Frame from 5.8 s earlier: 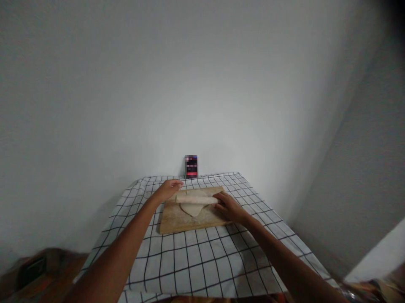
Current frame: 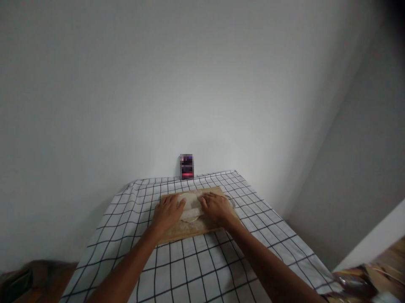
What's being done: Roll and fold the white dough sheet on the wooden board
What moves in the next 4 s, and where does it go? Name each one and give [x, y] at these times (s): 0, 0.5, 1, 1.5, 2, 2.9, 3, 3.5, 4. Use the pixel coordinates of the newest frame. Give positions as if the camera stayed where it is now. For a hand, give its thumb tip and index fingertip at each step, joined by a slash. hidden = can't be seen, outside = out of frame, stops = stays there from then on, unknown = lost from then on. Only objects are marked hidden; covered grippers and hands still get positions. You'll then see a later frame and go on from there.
light wooden rolling pin: [192, 215] [192, 216] [191, 211] [194, 215] [189, 206] [192, 211] [193, 213] [189, 209] [190, 203]
right hand: [202, 199]/[201, 202] [201, 200]/[199, 200] [199, 194]/[198, 195] [202, 204]/[200, 201] [195, 187]/[196, 191] [202, 201]/[202, 203] [202, 203]/[202, 204] [200, 196]/[202, 200] [199, 190]/[202, 192]

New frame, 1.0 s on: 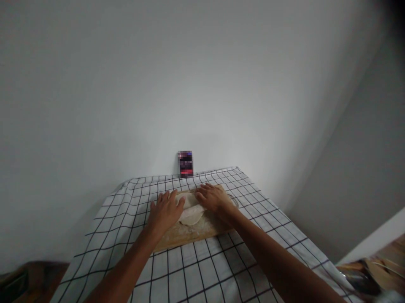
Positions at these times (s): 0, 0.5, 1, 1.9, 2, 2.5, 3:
light wooden rolling pin: [190, 212] [194, 218] [188, 207] [192, 213] [193, 216] [189, 210] [189, 204]
left hand: [182, 199]/[176, 192] [185, 207]/[182, 198] [181, 189]/[175, 189] [184, 199]/[181, 195] [182, 207]/[185, 197] [179, 201]/[179, 194] [180, 187]/[182, 185]
right hand: [199, 194]/[197, 195] [203, 205]/[200, 202] [194, 187]/[195, 190] [202, 201]/[202, 203] [203, 204]/[203, 205] [200, 196]/[203, 200] [199, 189]/[202, 191]

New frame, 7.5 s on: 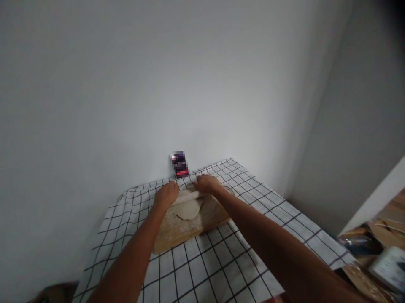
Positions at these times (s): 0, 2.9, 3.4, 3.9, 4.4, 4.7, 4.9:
light wooden rolling pin: [188, 197] [186, 189] [185, 195] [185, 217] [189, 216] [211, 182] [237, 164]
left hand: [175, 185]/[175, 187] [185, 178]/[183, 183] [181, 187]/[180, 189] [180, 203]/[180, 196] [179, 219]/[181, 216] [167, 202]/[170, 199] [183, 196]/[180, 192]

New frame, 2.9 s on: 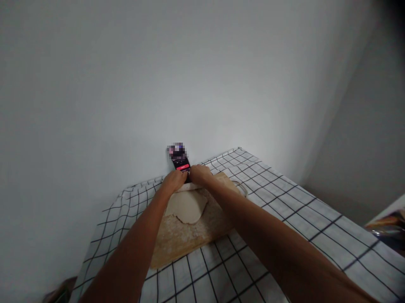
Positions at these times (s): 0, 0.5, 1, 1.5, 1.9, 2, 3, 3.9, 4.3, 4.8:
light wooden rolling pin: [189, 186] [188, 194] [188, 221] [192, 221] [217, 179] [250, 155] [251, 155] [243, 162] [240, 161] [239, 159]
left hand: [186, 173]/[184, 179] [182, 186]/[181, 187] [180, 205]/[181, 196] [179, 228]/[182, 221] [165, 206]/[169, 200] [185, 197]/[181, 191] [204, 204]/[193, 191] [202, 212]/[190, 196] [200, 199]/[193, 192] [203, 198]/[200, 189]

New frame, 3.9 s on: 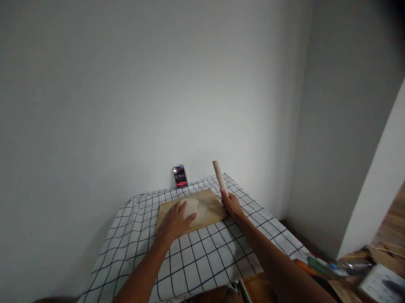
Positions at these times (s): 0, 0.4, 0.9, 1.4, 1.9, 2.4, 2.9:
light wooden rolling pin: [221, 180] [220, 180] [219, 178] [216, 180] [192, 213] [194, 213] [194, 216]
left hand: [193, 212]/[186, 203] [193, 204]/[188, 201] [195, 204]/[194, 199] [180, 195]/[185, 194] [175, 200]/[178, 198] [182, 203]/[180, 201] [184, 207]/[182, 202]
right hand: [221, 189]/[223, 202] [221, 189]/[223, 202] [220, 189]/[223, 202] [218, 190]/[222, 203] [202, 216]/[210, 212] [199, 199]/[202, 201] [202, 204]/[201, 204]

